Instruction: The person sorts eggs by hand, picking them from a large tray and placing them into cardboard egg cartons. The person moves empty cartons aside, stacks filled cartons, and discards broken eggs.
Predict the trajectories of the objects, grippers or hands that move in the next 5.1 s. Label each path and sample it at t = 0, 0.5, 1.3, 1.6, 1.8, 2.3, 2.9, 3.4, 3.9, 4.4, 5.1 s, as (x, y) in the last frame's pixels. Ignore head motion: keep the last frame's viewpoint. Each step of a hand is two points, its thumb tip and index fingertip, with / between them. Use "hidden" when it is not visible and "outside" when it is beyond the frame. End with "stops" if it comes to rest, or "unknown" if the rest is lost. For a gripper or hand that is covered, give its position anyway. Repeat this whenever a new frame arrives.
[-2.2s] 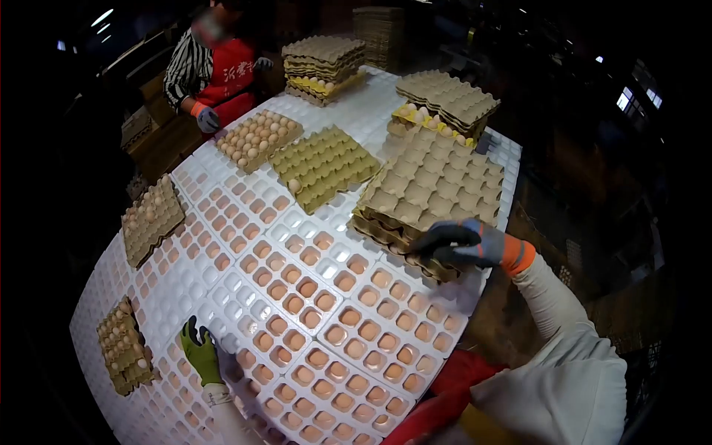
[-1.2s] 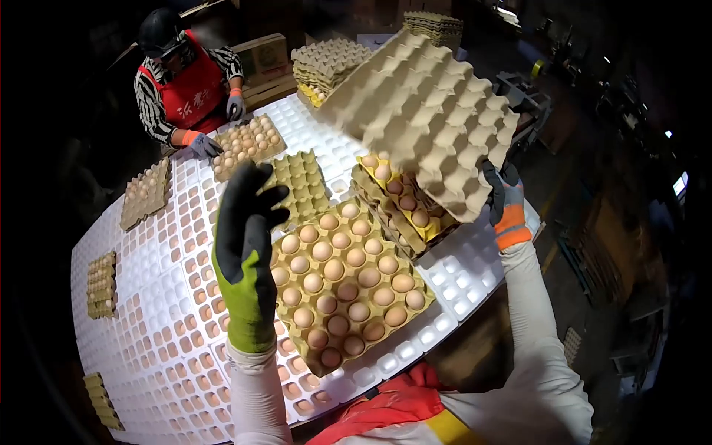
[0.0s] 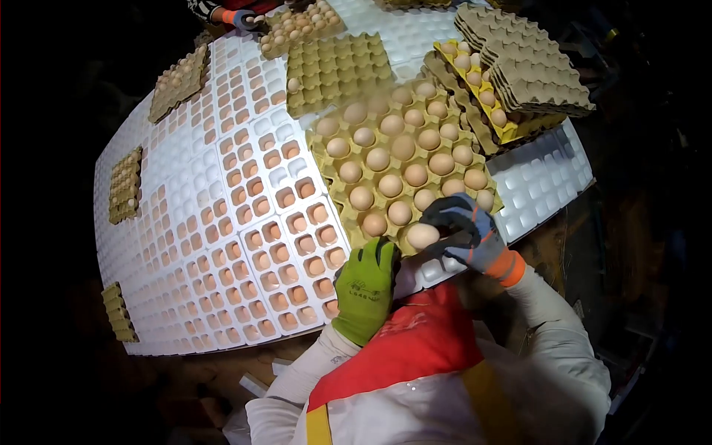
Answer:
handful of eggs: (423, 235) (402, 212) (388, 179) (440, 185) (439, 203) (417, 221) (238, 279) (233, 272) (321, 291) (324, 293) (247, 257)
handful of eggs: hidden hidden (378, 225) (379, 222) (328, 224) (329, 193) (190, 252) (207, 226) (354, 218) (351, 165) (200, 234)
left hand: (395, 265)/(392, 245) (368, 260)/(361, 239) (375, 247)/(370, 215) (383, 236)/(372, 213) (347, 224)/(334, 191) (318, 203)/(321, 182) (189, 254)/(192, 238) (201, 223)/(215, 212) (338, 209)/(356, 193) (357, 183)/(350, 157) (195, 234)/(203, 220)
right hand: (435, 247)/(431, 216) (406, 219)/(408, 207) (395, 190)/(392, 172) (445, 180)/(422, 173) (445, 193)/(416, 185) (431, 193)/(395, 201) (237, 273)/(235, 273) (231, 272)/(235, 264) (321, 304)/(306, 272) (333, 298)/(314, 285) (245, 243)/(242, 251)

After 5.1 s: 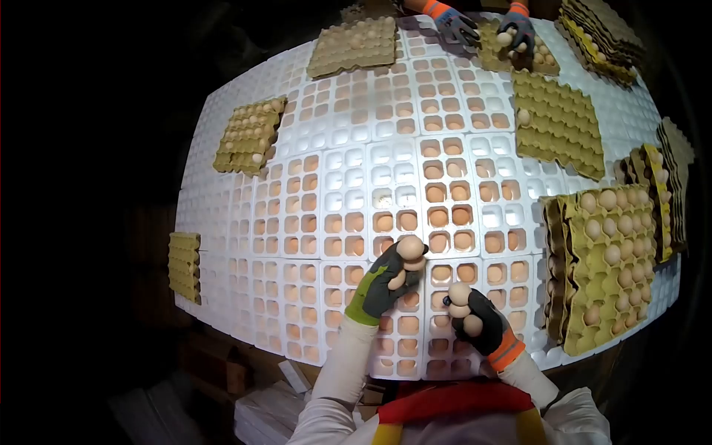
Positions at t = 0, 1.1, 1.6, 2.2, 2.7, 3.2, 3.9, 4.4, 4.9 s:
handful of eggs: (463, 308) (344, 188) hidden hidden hidden hidden hidden hidden hidden
handful of eggs: (407, 260) (331, 185) hidden hidden hidden hidden hidden hidden hidden
handful of eggs: hidden hidden hidden (626, 325) (633, 328) (608, 321) (334, 263) (411, 258) (521, 255)
handful of eggs: hidden hidden hidden (643, 322) (666, 307) (633, 304) (593, 302) (621, 314) (629, 277)
left hand: (404, 261)/(412, 242) (336, 198)/(336, 181) (423, 198)/(419, 171) (620, 336)/(629, 319) (629, 341)/(634, 314) (610, 333)/(602, 303) (347, 271)/(334, 244) (407, 269)/(406, 237) (627, 263)/(629, 249)
right hand: (470, 294)/(451, 297) (343, 197)/(338, 182) (576, 360)/(585, 343) (642, 329)/(647, 320) (666, 318)/(666, 290) (629, 317)/(639, 301) (606, 290)/(599, 262) (628, 306)/(624, 295) (627, 292)/(634, 271)

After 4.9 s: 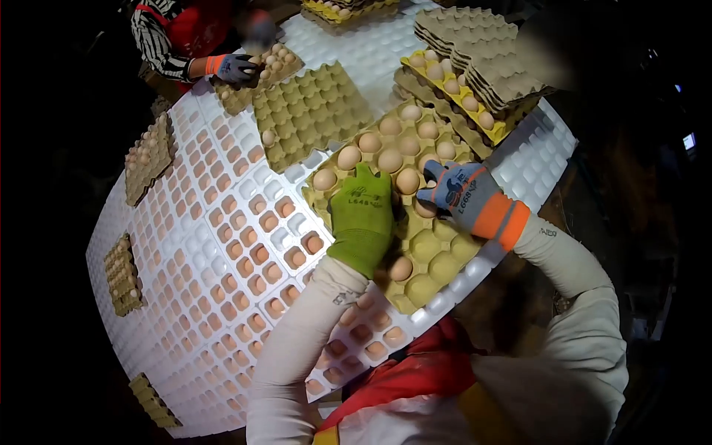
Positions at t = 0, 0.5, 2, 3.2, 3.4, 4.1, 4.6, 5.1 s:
handful of eggs: (254, 281) (329, 214) (188, 263) (191, 236) hidden hidden hidden hidden
handful of eggs: (427, 202) (471, 208) (197, 249) (274, 273) (277, 281) hidden hidden hidden
brown egg: hidden hidden hidden hidden hidden (412, 175) (419, 176) (410, 211)
left hand: (394, 202)/(388, 187) (316, 213)/(316, 191) (189, 261)/(184, 252) (217, 244)/(207, 229) (276, 289)/(261, 263) (348, 181)/(336, 158) (425, 191)/(414, 170) (424, 223)/(390, 190)
right hand: (438, 217)/(431, 192) (476, 222)/(464, 197) (194, 253)/(190, 240) (268, 268)/(266, 256) (277, 274)/(271, 252) (499, 200)/(494, 181) (478, 193)/(477, 176) (426, 220)/(417, 193)

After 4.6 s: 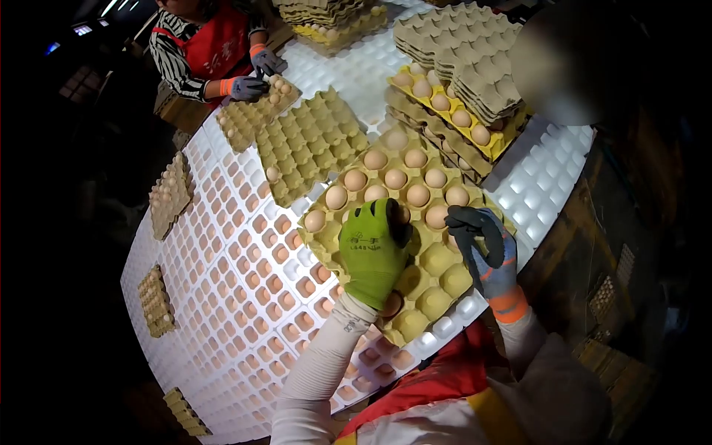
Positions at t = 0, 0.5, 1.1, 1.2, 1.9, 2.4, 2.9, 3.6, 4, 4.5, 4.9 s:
brown egg: (400, 214) (378, 261) (283, 322) (271, 329) (214, 341) (175, 331) (154, 324) (190, 402) (194, 428) (193, 421) (196, 416)
left hand: (407, 229)/(393, 209) (393, 271)/(356, 241) (309, 326)/(279, 306) (300, 332)/(269, 312) (242, 340)/(220, 326) (179, 329)/(180, 322) (157, 317)/(155, 322) (192, 401)/(189, 400) (198, 426)/(193, 429) (194, 425)/(198, 432) (199, 425)/(204, 426)
right hand: (457, 232)/(454, 214) (397, 267)/(389, 238) (302, 319)/(302, 304) (289, 323)/(291, 315) (236, 326)/(238, 324) (246, 331)/(247, 331) (258, 334)/(263, 333) (255, 360)/(257, 358) (264, 374)/(270, 368) (245, 403)/(247, 401) (250, 409)/(247, 406)

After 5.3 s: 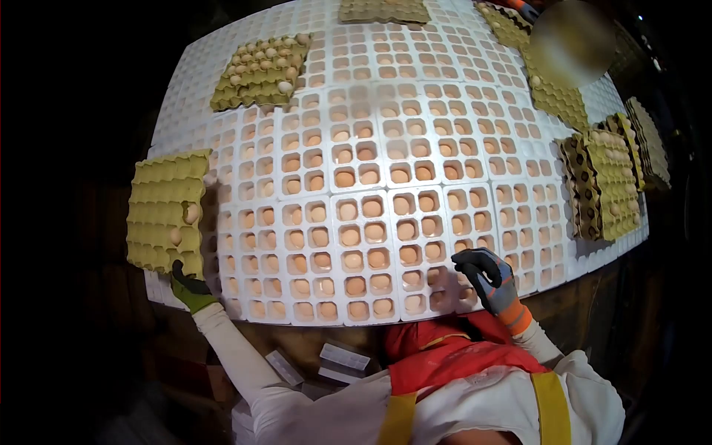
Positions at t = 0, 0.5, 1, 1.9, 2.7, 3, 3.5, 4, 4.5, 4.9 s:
nearly empty yellow-green egg tray: (169, 212) (336, 186) (348, 184) stops
brown egg: (177, 236) (345, 206) (416, 206) stops
handful of eggs: hidden hidden (628, 210) (639, 216) (641, 204) (640, 200) (641, 185) (641, 186) (606, 248) (582, 263)
handful of eggs: hidden hidden (648, 218) (646, 216) (649, 215) (647, 214) (641, 204) (641, 188) (649, 239) (592, 258)
left hand: (179, 264)/(180, 258) (349, 240)/(332, 237) (623, 221)/(629, 199) (639, 222)/(639, 210) (642, 210)/(641, 198) (643, 196)/(638, 184) (644, 199)/(645, 187) (646, 192)/(643, 179) (617, 246)/(604, 237) (588, 268)/(588, 255)
right hand: (468, 270)/(460, 260) (586, 277)/(585, 267) (650, 221)/(653, 216) (652, 215)/(646, 209) (653, 216)/(646, 206) (651, 215)/(645, 206) (641, 213)/(643, 197) (640, 194)/(641, 181) (650, 239)/(643, 229) (595, 271)/(593, 257)

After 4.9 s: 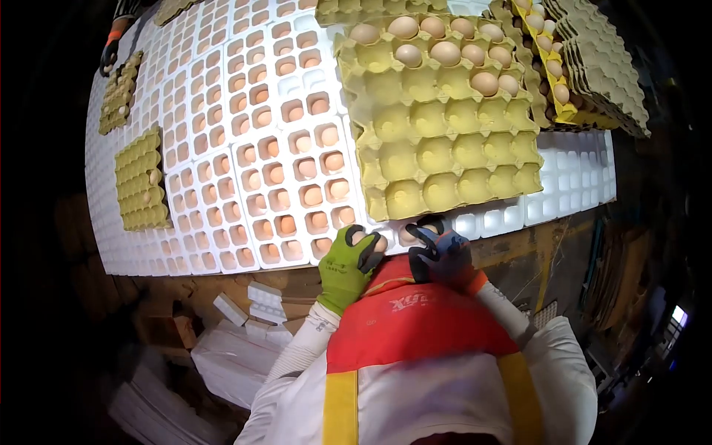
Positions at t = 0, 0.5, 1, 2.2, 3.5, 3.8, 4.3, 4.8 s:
handful of eggs: (369, 241) (385, 237) (394, 239) hidden hidden hidden hidden hidden
handful of eggs: (414, 234) (441, 237) hidden hidden hidden hidden hidden hidden
handful of eggs: hidden hidden hidden (372, 31) (349, 12) (387, 5) (483, 103) (551, 236)
handful of eggs: hidden hidden hidden (531, 47) (552, 106) (567, 142) (584, 214) (565, 240)
left hand: (377, 254)/(373, 234) (375, 243)/(376, 227) (478, 246)/(492, 224) (372, 42)/(365, 15) (357, 18)/outside (388, 10)/outside (403, 31)/(393, 15) (565, 244)/(550, 215)
right hand: (419, 255)/(416, 232) (446, 238)/(450, 227) (533, 218)/(535, 206) (535, 43)/(522, 22) (563, 112)/(542, 78) (581, 146)/(556, 110) (596, 214)/(584, 192) (574, 238)/(563, 227)

